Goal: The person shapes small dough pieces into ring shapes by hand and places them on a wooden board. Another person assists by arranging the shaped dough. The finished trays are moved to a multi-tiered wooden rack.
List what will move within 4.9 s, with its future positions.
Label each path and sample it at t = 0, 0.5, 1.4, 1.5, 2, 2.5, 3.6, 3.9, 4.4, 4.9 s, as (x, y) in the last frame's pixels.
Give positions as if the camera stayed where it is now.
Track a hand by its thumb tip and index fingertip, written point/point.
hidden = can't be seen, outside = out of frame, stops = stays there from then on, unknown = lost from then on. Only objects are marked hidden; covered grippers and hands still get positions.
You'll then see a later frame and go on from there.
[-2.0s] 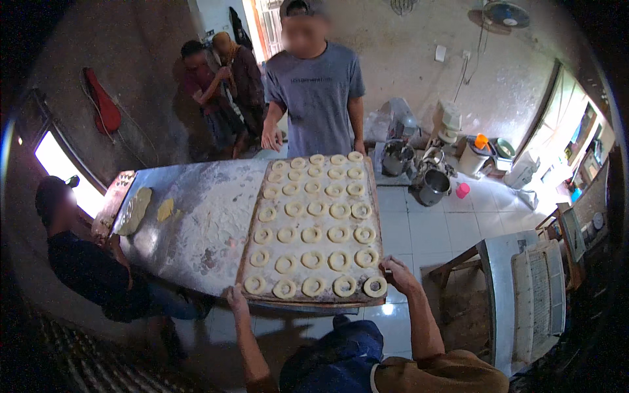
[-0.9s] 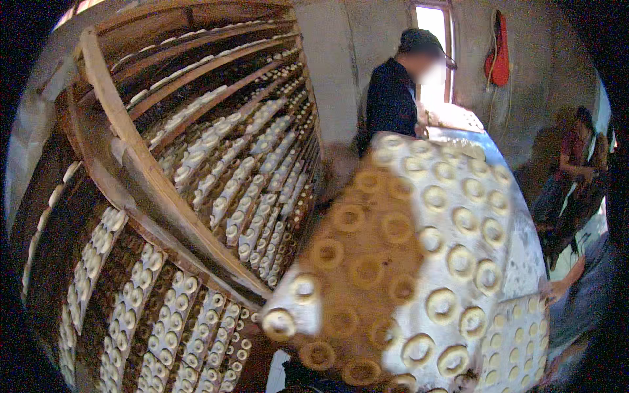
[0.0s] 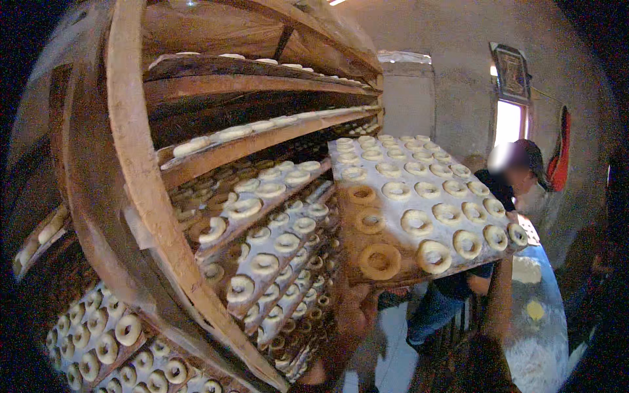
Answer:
wooden tray of dough rings: (418, 204) (375, 167) (323, 158) (318, 160) (324, 155) hidden hidden hidden hidden hidden
left hand: (362, 287)/(361, 264) (417, 203)/(389, 194) (341, 174)/(328, 172) (336, 172)/(332, 174) (396, 262)/(393, 264) (434, 378)/(435, 378) (501, 366)/(507, 364) (508, 373)/(514, 366) outside/(517, 392) outside
right hand: (467, 230)/(467, 209) (406, 172)/(402, 162) (351, 146)/(348, 143) (349, 147)/(345, 145) (388, 234)/(382, 234) outside (503, 376)/(504, 379) (503, 372)/(509, 376) (510, 385)/(515, 392) outside

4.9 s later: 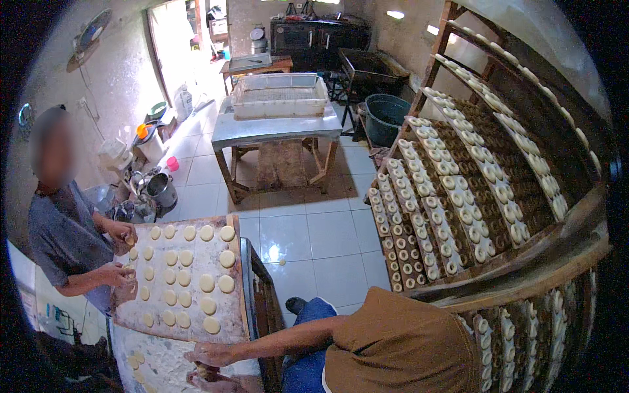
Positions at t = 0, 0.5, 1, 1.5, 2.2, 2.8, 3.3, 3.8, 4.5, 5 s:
round dough piece: (204, 371) (227, 358) (251, 343) (248, 327) (240, 330) stops
round dough piece: (282, 262) (282, 262) (282, 262) (282, 262) (282, 262) (282, 262) (282, 262) (282, 262) (282, 262) (293, 271)
left hand: (202, 359)/(196, 357) (220, 359)/(219, 355) (243, 361)/(238, 353) (238, 339)/(239, 333) (244, 331)/(233, 336) (293, 332)/(290, 337) (381, 373)/(378, 378) (296, 364)/(287, 365) (315, 346)/(313, 353) (326, 331)/(324, 338)
right hand: (192, 362)/(192, 362) (214, 358)/(217, 358) (242, 345)/(252, 343) (247, 322)/(245, 320) (254, 307)/(241, 308) (289, 320)/(286, 324) (316, 276)/(315, 273) (365, 275)/(365, 271) (284, 265)/(283, 262) (293, 273)/(292, 269)

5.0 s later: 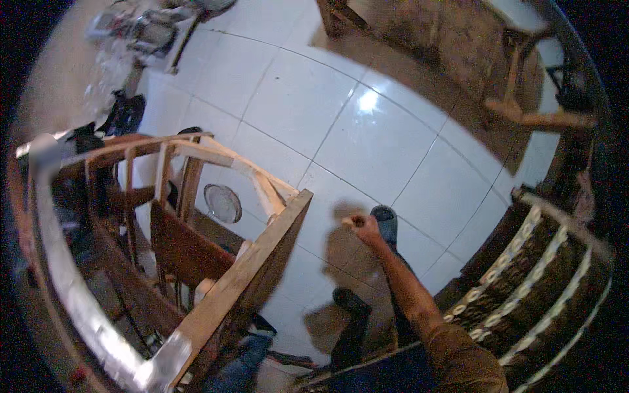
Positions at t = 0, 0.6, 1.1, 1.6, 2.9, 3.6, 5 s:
round dough piece: (348, 222) outside (132, 366) stops
round dough piece: (128, 374) (128, 374) (133, 357) (128, 370) stops
round dough piece: (133, 390) (133, 390) (151, 371) (127, 351) hidden (139, 386) (124, 377)
left hand: (289, 367)/(284, 362) outside (141, 358)/(134, 347) (129, 365)/(126, 365) (132, 378)/(134, 372) (130, 370)/(137, 370) (133, 365)/(131, 358)
right hand: (345, 225)/(350, 214) outside (154, 377)/(139, 361) (125, 348)/(118, 345) (126, 377)/(140, 374) (124, 390)/(139, 384) (128, 372)/(120, 359)

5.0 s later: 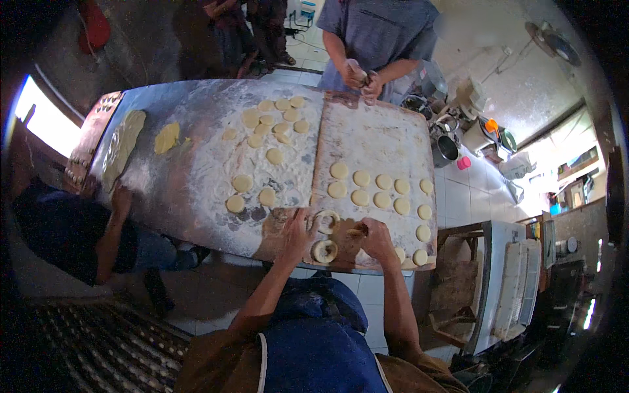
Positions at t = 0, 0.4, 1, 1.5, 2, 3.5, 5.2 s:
round dough piece: (356, 231) (285, 205) (276, 213) (286, 225) (319, 235) (361, 260) (353, 251)
round dough piece: (375, 228) (375, 228) (375, 228) (375, 228) (375, 228) (375, 228) (269, 230)
left hand: (317, 220)/(309, 212) (271, 222)/(268, 219) (274, 213)/(276, 208) (272, 227)/(278, 211) (311, 216)/(316, 225) (334, 236)/(338, 247) (267, 230)/(270, 223)
right hand: (355, 235)/(357, 226) (293, 202)/(298, 196) (282, 220)/(295, 199) (315, 211)/(300, 225) (327, 221)/(318, 234) (353, 262)/(358, 265) (275, 235)/(287, 221)

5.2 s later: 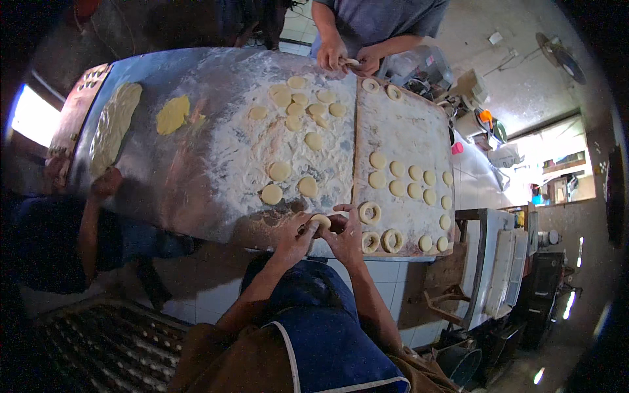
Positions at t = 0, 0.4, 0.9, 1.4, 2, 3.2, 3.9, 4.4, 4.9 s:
round dough piece: (320, 223) (338, 219) (366, 220) (383, 227) (402, 212) (396, 209) stops
round dough piece: (426, 243) (426, 243) (426, 243) (426, 243) (426, 243) (307, 208) (312, 222) (335, 223) (379, 236)
left hand: (316, 222)/(317, 213) (338, 227)/(336, 210) (354, 196)/(357, 207) (365, 203)/(373, 211) (392, 194)/(386, 199) (292, 224)/(288, 222) (307, 221)/(301, 200) (319, 200)/(323, 214) (373, 222)/(368, 210)
right hand: (322, 226)/(334, 211) (347, 214)/(348, 206) (376, 209)/(364, 212) (406, 220)/(383, 225) (399, 218)/(404, 210) (309, 205)/(318, 198) (320, 215)/(315, 200) (352, 209)/(335, 221) (389, 225)/(373, 236)

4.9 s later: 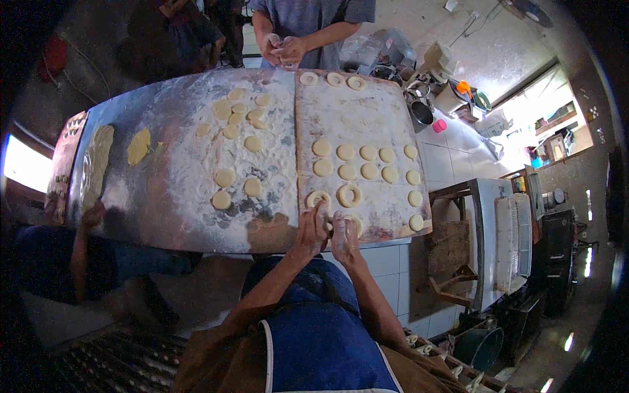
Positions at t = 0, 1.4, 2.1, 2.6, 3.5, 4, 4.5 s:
round dough piece: (329, 226) (381, 225) (381, 225) (381, 225) (381, 225) (381, 225) hidden
round dough piece: (416, 223) (414, 222) (267, 227) (259, 219) (326, 226) (360, 229) (384, 227)
left hand: (322, 214)/(317, 202) (350, 218)/(346, 211) (238, 230)/(236, 227) (256, 221)/(259, 216) (308, 211)/(303, 211) (345, 206)/(348, 207) (376, 204)/(376, 218)
right hand: (336, 213)/(327, 228) (409, 223)/(419, 222) (276, 222)/(280, 213) (267, 226)/(277, 207) (326, 201)/(309, 221) (371, 211)/(354, 224) (392, 217)/(379, 227)

